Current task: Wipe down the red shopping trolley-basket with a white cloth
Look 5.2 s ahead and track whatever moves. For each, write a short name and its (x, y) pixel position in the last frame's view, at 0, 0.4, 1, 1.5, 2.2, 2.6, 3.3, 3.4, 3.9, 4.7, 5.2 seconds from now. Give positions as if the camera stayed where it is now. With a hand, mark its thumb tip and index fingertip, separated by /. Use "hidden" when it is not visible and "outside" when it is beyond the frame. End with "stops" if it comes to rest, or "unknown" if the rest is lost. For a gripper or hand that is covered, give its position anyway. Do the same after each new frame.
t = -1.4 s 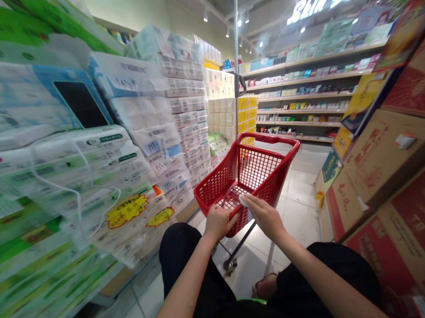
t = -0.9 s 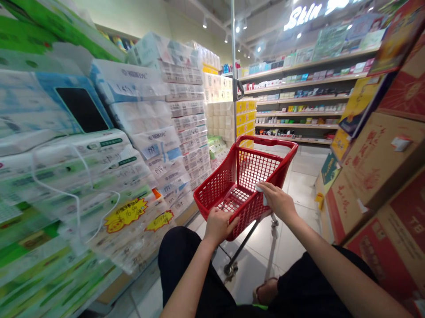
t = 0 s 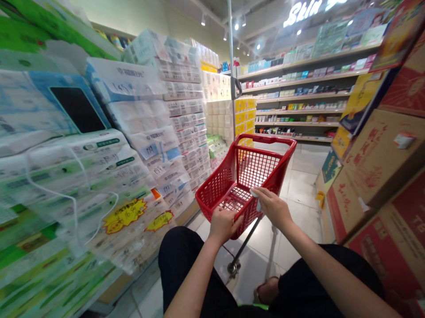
white cloth: (256, 196) (243, 208) (243, 210) (259, 194) (267, 184) (249, 195) (277, 172) (269, 179) (275, 173) (282, 172) (290, 168)
left hand: (242, 217)/(237, 221) (242, 219)/(236, 223) (242, 218)/(237, 222) (246, 217)/(240, 221) (241, 222)/(234, 224) (228, 211)/(226, 207) (228, 204)/(228, 199) (230, 201)/(229, 197) (250, 197)/(249, 185) stops
right hand: (261, 199)/(252, 189) (257, 213)/(244, 204) (254, 216)/(241, 206) (265, 199)/(256, 189) (273, 186)/(265, 180) (257, 200)/(246, 189) (283, 175)/(275, 166) (275, 183)/(265, 173) (284, 177)/(273, 169) (289, 177)/(280, 167) (296, 174)/(287, 163)

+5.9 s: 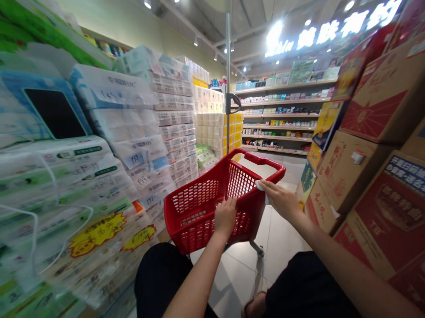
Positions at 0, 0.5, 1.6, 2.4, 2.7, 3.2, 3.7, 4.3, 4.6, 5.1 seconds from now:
white cloth: (262, 187) (266, 183) (271, 187) (271, 188) (281, 177) (282, 176) (279, 183) (282, 177) (276, 183) (264, 188)
right hand: (270, 192)/(259, 182) (274, 189)/(265, 178) (274, 191)/(275, 180) (274, 188)/(274, 178) (285, 175)/(285, 168) (287, 175)/(285, 167) (284, 180)/(283, 172) (286, 173)/(287, 167) (278, 181)/(278, 173) (267, 189)/(260, 183)

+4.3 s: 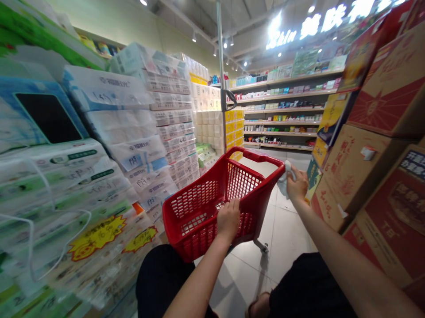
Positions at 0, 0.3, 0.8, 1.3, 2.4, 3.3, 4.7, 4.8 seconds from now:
white cloth: (286, 176) (278, 182) (265, 188) (260, 197) (273, 191) (271, 188) (264, 214) (265, 207)
right hand: (290, 172)/(290, 166) (281, 181)/(280, 172) (268, 189)/(261, 183) (263, 196)/(260, 192) (275, 186)/(276, 185) (276, 182)/(278, 181) (270, 205)/(271, 204) (271, 198)/(272, 196)

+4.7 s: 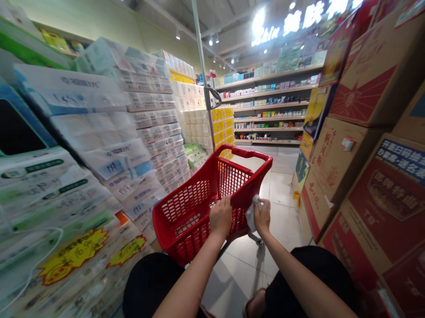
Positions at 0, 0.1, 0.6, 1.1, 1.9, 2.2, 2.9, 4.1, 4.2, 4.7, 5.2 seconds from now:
red shopping trolley: (214, 200) (215, 199) (215, 200) (216, 198) (215, 198) (216, 197) (218, 192) stops
white cloth: (253, 213) (254, 205) (254, 210) (248, 190) (248, 185) (232, 200) (237, 192) (215, 205) (221, 206) (213, 211) (236, 194)
left hand: (230, 207)/(229, 197) (230, 206)/(229, 197) (229, 207)/(229, 197) (228, 206)/(229, 196) (228, 206)/(228, 197) (227, 203)/(229, 198) (225, 203)/(228, 194) (215, 210)/(212, 210) (215, 212)/(212, 212) (213, 211)/(211, 211) (217, 212)/(213, 212)
right hand: (258, 203)/(260, 201) (259, 196)/(261, 194) (260, 200)/(262, 199) (250, 188)/(249, 183) (249, 185)/(247, 180) (235, 198)/(232, 192) (238, 192)/(236, 188) (221, 213)/(213, 203) (226, 209)/(219, 199) (220, 214)/(213, 205) (240, 196)/(233, 189)

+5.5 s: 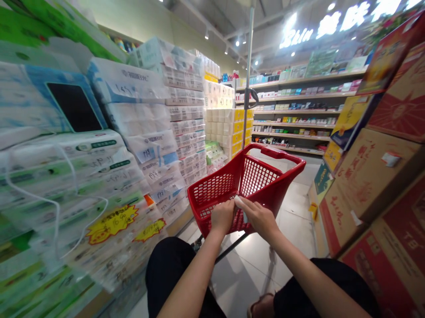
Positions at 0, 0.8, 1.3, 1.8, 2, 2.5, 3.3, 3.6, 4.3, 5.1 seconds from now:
white cloth: (240, 205) (255, 199) (253, 202) (255, 203) (244, 206) (260, 199) (234, 210) (263, 196) (252, 202) (246, 204)
left hand: (234, 206)/(233, 207) (240, 208)/(236, 206) (242, 209)/(239, 208) (243, 209)/(238, 208) (241, 209)/(237, 208) (229, 212)/(224, 211) (233, 210)/(227, 211) stops
right hand: (249, 213)/(236, 201) (261, 201)/(251, 192) (263, 208)/(250, 198) (259, 206)/(251, 195) (251, 210)/(242, 200) (262, 199)/(255, 189) (240, 215)/(231, 204) (267, 198)/(260, 188) (256, 203)/(247, 194) (253, 208)/(242, 199)

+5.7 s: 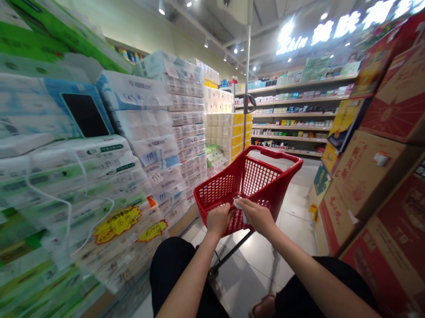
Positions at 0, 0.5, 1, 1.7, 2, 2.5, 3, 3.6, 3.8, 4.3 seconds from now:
white cloth: (239, 207) (262, 196) (236, 208) (251, 201) (277, 185) (263, 198) (259, 197) (242, 204) (257, 198) (251, 203)
left hand: (233, 211)/(228, 211) (235, 211)/(229, 211) (234, 210)/(229, 211) (235, 211)/(229, 210) (235, 211)/(229, 211) (236, 211)/(230, 211) (235, 211)/(229, 211) (235, 211)/(229, 211) (236, 211)/(230, 212) (236, 215)/(233, 202)
right hand: (245, 211)/(234, 202) (266, 197)/(259, 188) (243, 214)/(232, 204) (258, 204)/(248, 195) (281, 186)/(275, 178) (265, 196)/(260, 188) (262, 197)/(254, 190) (249, 209)/(239, 200) (261, 198)/(253, 190) (255, 204)/(247, 196)

